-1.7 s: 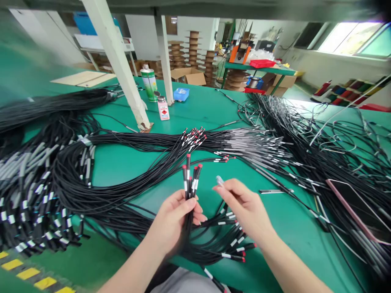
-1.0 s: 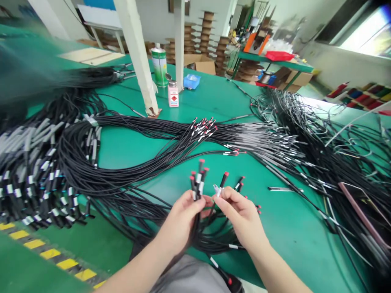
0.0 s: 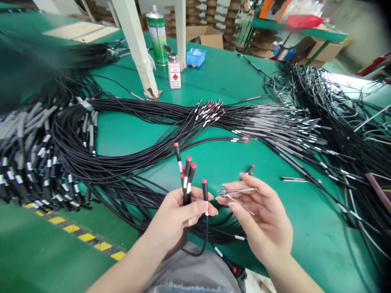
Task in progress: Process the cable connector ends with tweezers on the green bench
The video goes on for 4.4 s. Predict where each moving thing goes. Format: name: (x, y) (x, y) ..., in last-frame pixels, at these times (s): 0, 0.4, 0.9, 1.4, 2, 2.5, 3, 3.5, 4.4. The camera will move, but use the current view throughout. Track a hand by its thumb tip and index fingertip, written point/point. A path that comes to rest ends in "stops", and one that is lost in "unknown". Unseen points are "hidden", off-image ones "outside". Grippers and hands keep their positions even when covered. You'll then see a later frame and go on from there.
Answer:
small metal clipper-style tweezers: (235, 195) (224, 206) (225, 202) (221, 207) (223, 203) (226, 195) (226, 188) (225, 194) (220, 201)
small bunch of black red-tipped cables: (188, 183) (191, 184) (192, 185) (191, 183) (191, 184) (195, 180) (207, 188) (188, 182) (190, 182)
left hand: (211, 201)/(209, 200) (213, 204)/(207, 205) (214, 207)/(207, 203) (214, 204)/(201, 204) (211, 201)/(211, 205) (209, 191)/(210, 193) (218, 202)/(209, 203) (213, 198)/(206, 200) (211, 198)/(207, 205)
right hand: (235, 205)/(244, 177) (225, 216)/(232, 200) (226, 214)/(234, 196) (219, 216)/(229, 202) (222, 211)/(232, 197) (225, 204)/(234, 189) (214, 197)/(218, 207) (214, 198)/(221, 214) (221, 214)/(229, 196)

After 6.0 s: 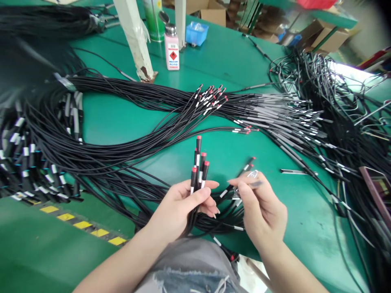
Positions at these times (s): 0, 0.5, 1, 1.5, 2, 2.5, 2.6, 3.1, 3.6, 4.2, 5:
small metal clipper-style tweezers: (252, 179) (239, 179) (231, 190) (228, 196) (222, 194) (225, 194) (225, 194) (239, 181) (242, 176) (234, 187) (227, 193)
small bunch of black red-tipped cables: (199, 174) (211, 179) (197, 179) (198, 178) (198, 178) (200, 179) (200, 179) (203, 177) (206, 178) (199, 176) (199, 177)
left hand: (213, 188)/(217, 187) (225, 203)/(222, 200) (216, 194)/(209, 189) (215, 191)/(212, 190) (217, 193)/(213, 189) (214, 192)/(212, 204) (215, 193)/(211, 204) (211, 181)/(218, 187) (219, 187)/(222, 196) (218, 192)/(219, 190) (216, 191)/(214, 190)
right hand: (239, 183)/(230, 182) (233, 183)/(223, 193) (230, 201)/(247, 187) (225, 206)/(240, 192) (223, 204)/(232, 194) (223, 205)/(239, 190) (223, 205)/(237, 190) (233, 188)/(241, 171) (235, 179)/(226, 190) (232, 196)/(246, 181) (227, 203)/(235, 192)

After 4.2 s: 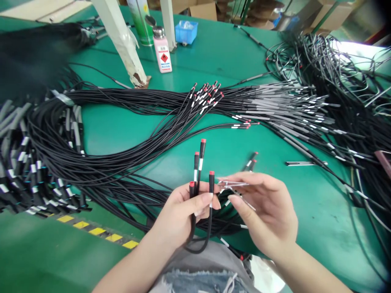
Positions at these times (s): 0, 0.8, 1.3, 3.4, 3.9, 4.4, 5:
small metal clipper-style tweezers: (234, 187) (227, 194) (226, 198) hidden hidden (216, 191) (227, 192)
small bunch of black red-tipped cables: (198, 179) (198, 179) (198, 180) hidden hidden (189, 186) (192, 187)
right hand: (233, 197)/(244, 181) (229, 204)/(235, 193) (224, 205)/(231, 197) unknown

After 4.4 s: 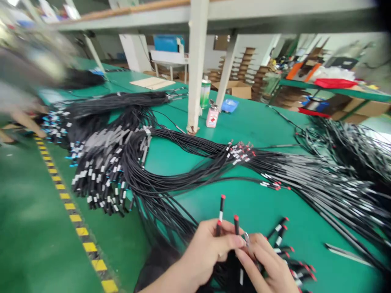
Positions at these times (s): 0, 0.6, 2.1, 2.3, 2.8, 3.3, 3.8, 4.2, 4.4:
small metal clipper-style tweezers: (246, 240) (260, 241) (255, 246) (255, 246) (278, 228) (289, 238) (268, 248) (265, 248) (265, 249)
small bunch of black red-tipped cables: (222, 223) (227, 225) (229, 223) (230, 222) (249, 250) (242, 243) (237, 239) stops
left hand: (248, 240)/(241, 235) (247, 240)/(246, 244) (252, 242)/(237, 241) (249, 238)/(241, 240) (255, 248)/(259, 269) (266, 261)/(261, 250) (255, 247)/(255, 247) (251, 249)/(256, 250) (252, 249)/(254, 248)
right hand: (245, 247)/(245, 259) (263, 255)/(273, 238) (253, 259)/(264, 246) (256, 258)/(264, 246) (270, 236)/(271, 250) (284, 236)/(282, 215) (267, 262)/(282, 245) (265, 264)/(280, 248) (264, 264)/(278, 248)

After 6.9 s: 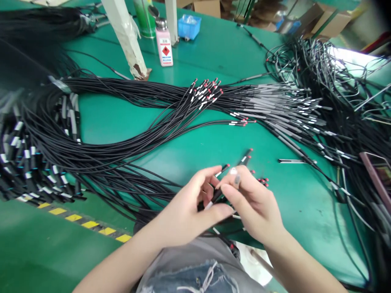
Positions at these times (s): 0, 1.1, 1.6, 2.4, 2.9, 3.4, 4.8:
small metal clipper-style tweezers: (235, 176) (222, 192) (224, 193) (217, 191) (236, 181) (231, 186) (236, 194)
small bunch of black red-tipped cables: (210, 199) (204, 186) (203, 187) (202, 188) (243, 212) stops
thick bunch of black red-tipped cables: (204, 94) (204, 94) (204, 94) (204, 94) (204, 94) (204, 94) (217, 81)
left hand: (229, 207)/(223, 173) (211, 192)/(210, 186) (212, 193)/(211, 184) (215, 193)/(201, 191) (199, 157)/(197, 154) (173, 129)/(175, 119) (197, 114)/(193, 109)
right hand: (223, 185)/(220, 194) (221, 202)/(228, 189) (221, 202)/(228, 193) (218, 202)/(221, 191) (228, 190)/(240, 175) (230, 194)/(235, 178) (234, 202)/(232, 181)

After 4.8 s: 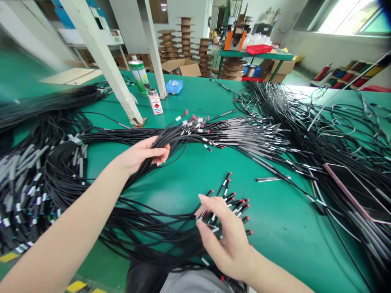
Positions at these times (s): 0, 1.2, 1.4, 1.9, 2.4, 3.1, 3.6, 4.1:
small metal clipper-style tweezers: (202, 214) (208, 191) (210, 192) (213, 190) (207, 190) (213, 192) (217, 186) (203, 195)
thick bunch of black red-tipped cables: (186, 130) (229, 193) (230, 191) (221, 193) (228, 196) (187, 188) (179, 188) (175, 199)
left hand: (174, 155)/(173, 150) (179, 185)/(179, 187) (164, 175)/(165, 176) (188, 213)/(196, 200) (224, 254)/(213, 219) (204, 202)/(205, 211) (202, 214)/(202, 212) (198, 220)/(196, 223)
right hand: (204, 222)/(196, 203) (205, 200)/(207, 203) (208, 197)/(209, 198) (213, 194)/(206, 199) (207, 198)/(209, 206) (199, 193)/(209, 205) (213, 193)/(208, 204) (194, 203)/(196, 214)

